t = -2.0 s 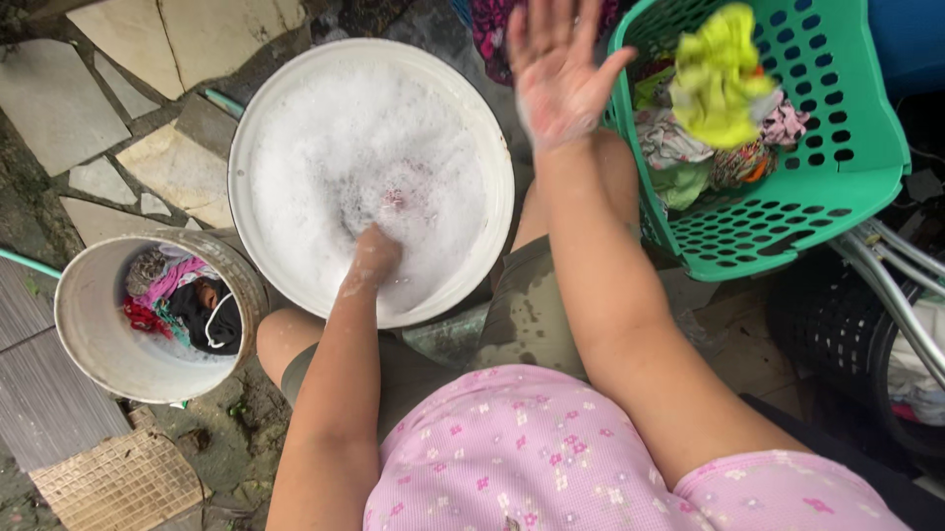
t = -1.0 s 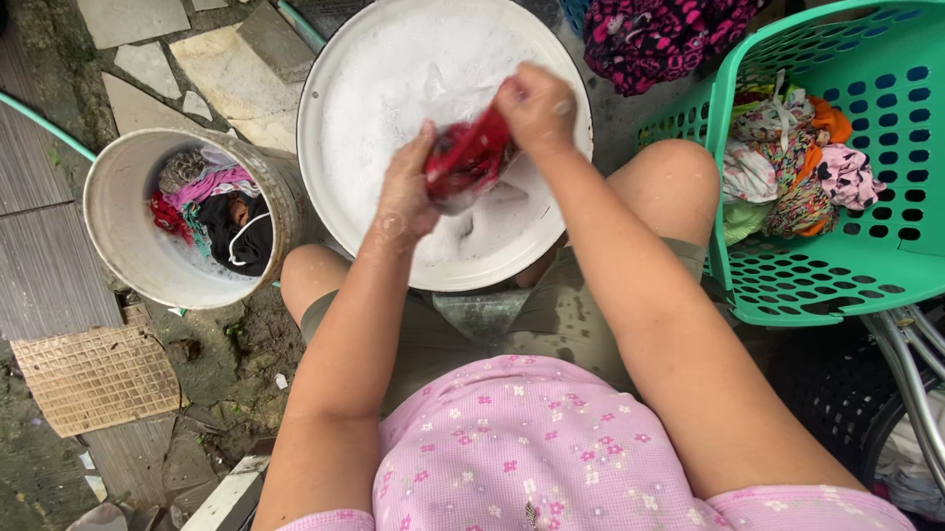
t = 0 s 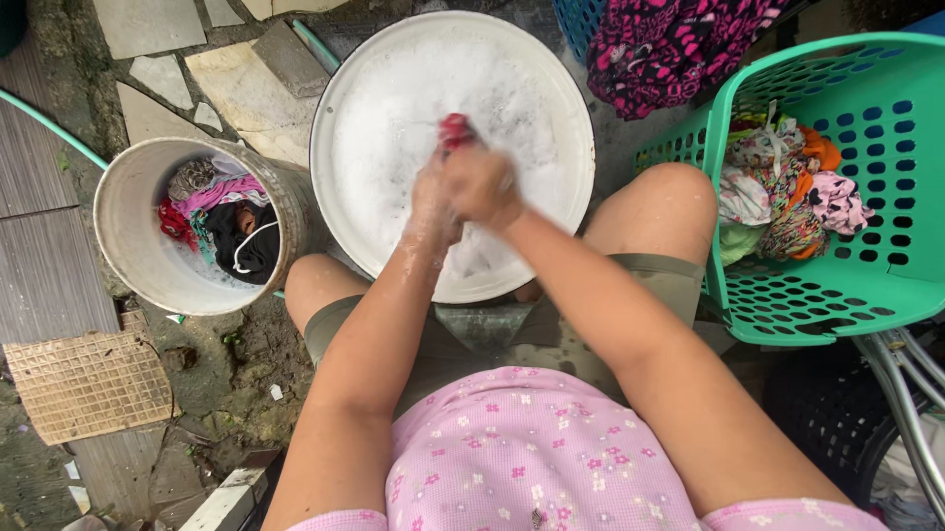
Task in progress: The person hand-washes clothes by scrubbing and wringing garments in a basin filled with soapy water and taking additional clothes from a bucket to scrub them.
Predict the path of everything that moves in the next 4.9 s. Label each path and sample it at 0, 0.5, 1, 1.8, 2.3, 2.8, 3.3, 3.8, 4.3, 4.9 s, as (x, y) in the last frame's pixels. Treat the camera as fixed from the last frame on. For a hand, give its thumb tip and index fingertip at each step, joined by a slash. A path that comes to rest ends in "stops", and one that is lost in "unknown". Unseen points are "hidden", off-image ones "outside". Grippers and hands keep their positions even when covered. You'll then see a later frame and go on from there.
red patterned garment: (456, 133) (425, 178) (472, 168) (423, 176) (443, 184) (453, 150) (433, 154) (458, 174) (450, 161) (492, 201)
left hand: (444, 161)/(431, 167) (403, 161)/(393, 161) (438, 140)/(463, 150) (456, 173)/(431, 152) (459, 154)/(458, 150) (452, 202)/(435, 169) (402, 116)/(439, 110) (434, 140)/(461, 137) (398, 123)/(439, 107) (505, 223)/(515, 201)
right hand: (447, 169)/(459, 175) (467, 187)/(470, 145) (466, 148)/(489, 162) (418, 218)/(421, 204) (456, 178)/(485, 190) (492, 147)/(499, 136) (439, 173)/(436, 159) (468, 153)/(486, 141) (477, 151)/(464, 142) (474, 134)/(457, 105)

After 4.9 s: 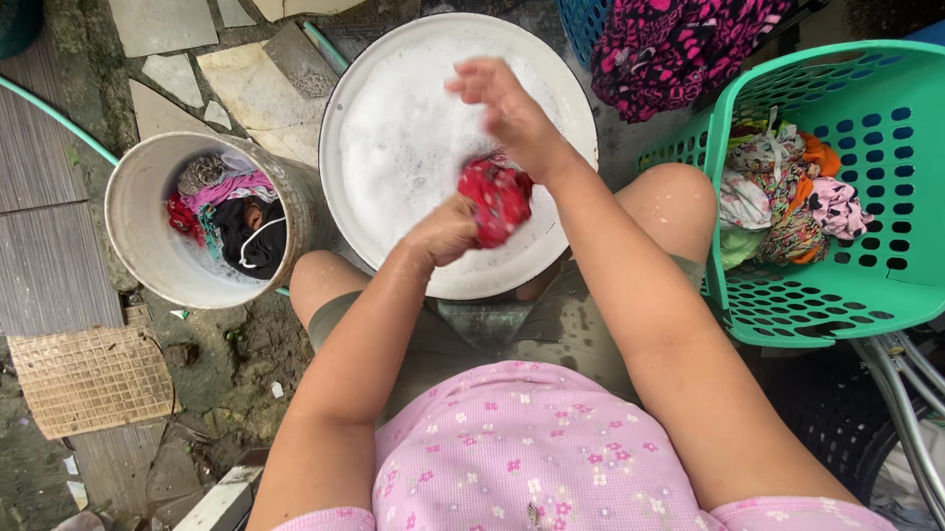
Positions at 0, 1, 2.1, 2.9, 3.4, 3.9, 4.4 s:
red patterned garment: (493, 201) (469, 166) (462, 181) (445, 201) (489, 167) (450, 141) (466, 149)
left hand: (506, 222)/(517, 202) (437, 147)/(459, 148) (430, 181)/(456, 157) (456, 137)/(476, 145) (463, 215)/(473, 175) (456, 132)/(472, 132) (417, 128)/(455, 126)
right hand: (477, 133)/(461, 105) (489, 132)/(514, 101) (481, 167)/(459, 148) (439, 196)/(460, 198) (508, 137)/(500, 129) (438, 151)/(456, 161) (499, 119)/(510, 98)

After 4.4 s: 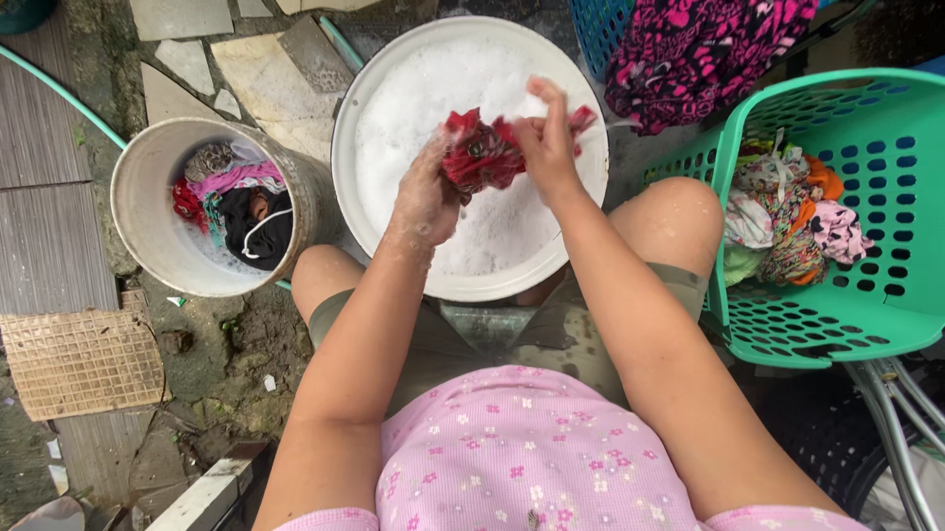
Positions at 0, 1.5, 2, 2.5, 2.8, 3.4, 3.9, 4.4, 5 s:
red patterned garment: (481, 155) (456, 186) (503, 149) (493, 163) (461, 169) (529, 188) (501, 164) (779, 115) hidden
left hand: (436, 131)/(472, 131) (451, 231)/(432, 180) (475, 161)/(472, 142) (484, 150)/(470, 118) (533, 181)/(526, 160) (539, 201)/(526, 194) (471, 144)/(477, 163) (438, 151)/(445, 143) (391, 192)/(389, 179)
right hand: (515, 128)/(526, 108) (509, 212)/(502, 205) (546, 139)/(537, 120) (529, 129)/(514, 129) (540, 128)/(483, 146) (545, 128)/(506, 145) (491, 154)/(495, 167) (768, 99)/(729, 38) (490, 207)/(429, 213)

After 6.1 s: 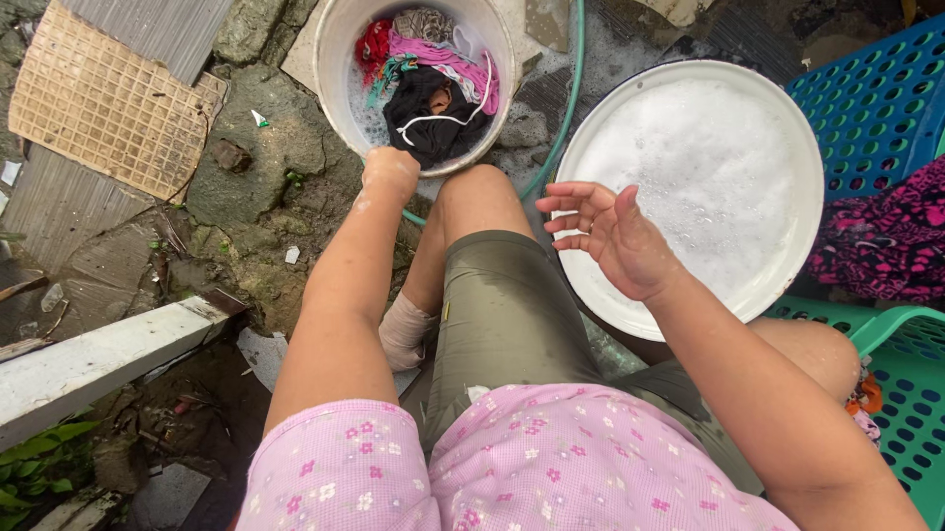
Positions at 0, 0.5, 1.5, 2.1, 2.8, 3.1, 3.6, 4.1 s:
black drawstring garment bunched with brown cloth: (433, 115) (449, 116) (464, 54) (468, 91) (842, 162) (885, 194) (687, 204) (687, 204)
left hand: (400, 179)/(402, 176) (441, 167)/(430, 140) (448, 56)/(450, 42) (462, 96)/(439, 83) (826, 263)/(816, 196) (835, 240)/(838, 195) (601, 120)/(589, 87) (432, 92)/(375, 75)
right hand: (637, 188)/(551, 193) (707, 174)/(610, 179) (725, 172)/(645, 167) (699, 199)/(633, 190) (757, 241)/(737, 184) (784, 283)/(831, 223) (693, 226)/(729, 178) (558, 226)/(556, 161)

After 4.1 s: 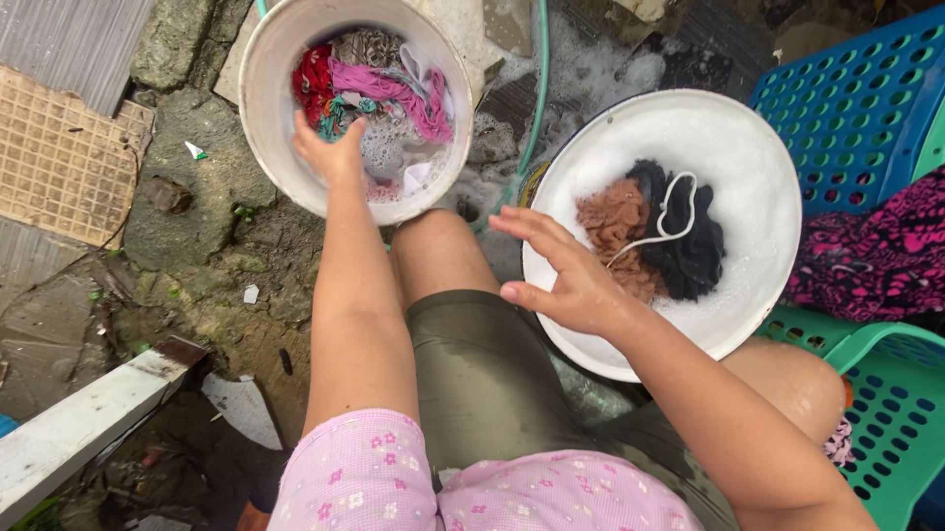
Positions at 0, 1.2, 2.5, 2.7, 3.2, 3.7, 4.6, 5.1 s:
bunch of teal, pink and red clothes: (362, 91) (387, 111) (878, 251) (901, 323) (747, 253) (780, 248) stops
grey-beige patterned garment: (366, 49) (359, 88) (870, 231) (802, 287) (699, 239) (656, 212) (771, 276) (750, 282)
left hand: (364, 122)/(299, 108) (396, 156)/(387, 154) unknown
right hand: (504, 296)/(496, 225) (566, 284)/(560, 245) (748, 215)/(711, 173) (719, 248)/(720, 221) (622, 276)/(661, 233) (599, 278)/(625, 242) (710, 258)/(725, 237) (713, 242)/(719, 244)

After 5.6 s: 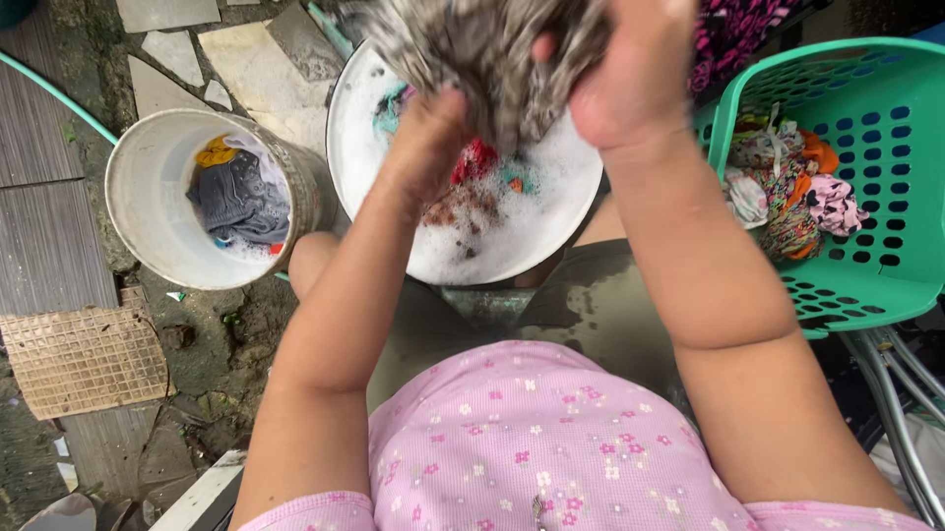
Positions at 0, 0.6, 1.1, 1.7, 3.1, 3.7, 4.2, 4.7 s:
grey-beige patterned garment: (487, 59) (469, 138) (461, 151) (465, 100) (488, 99) (437, 114) (436, 136) (436, 131)
left hand: (426, 83)/(448, 68) (444, 101)/(466, 102) (435, 98)/(447, 118) (453, 80)/(476, 56) (484, 151)/(477, 112) (391, 91)/(429, 79) (418, 145)/(424, 145) (463, 172)/(429, 122)
right hand: outside (457, 162)/(468, 158) (452, 184)/(458, 160) (509, 81)/(511, 28) (489, 58)/(495, 54) (469, 157)/(479, 92) (526, 89)/(552, 70) (484, 105)/(491, 105)

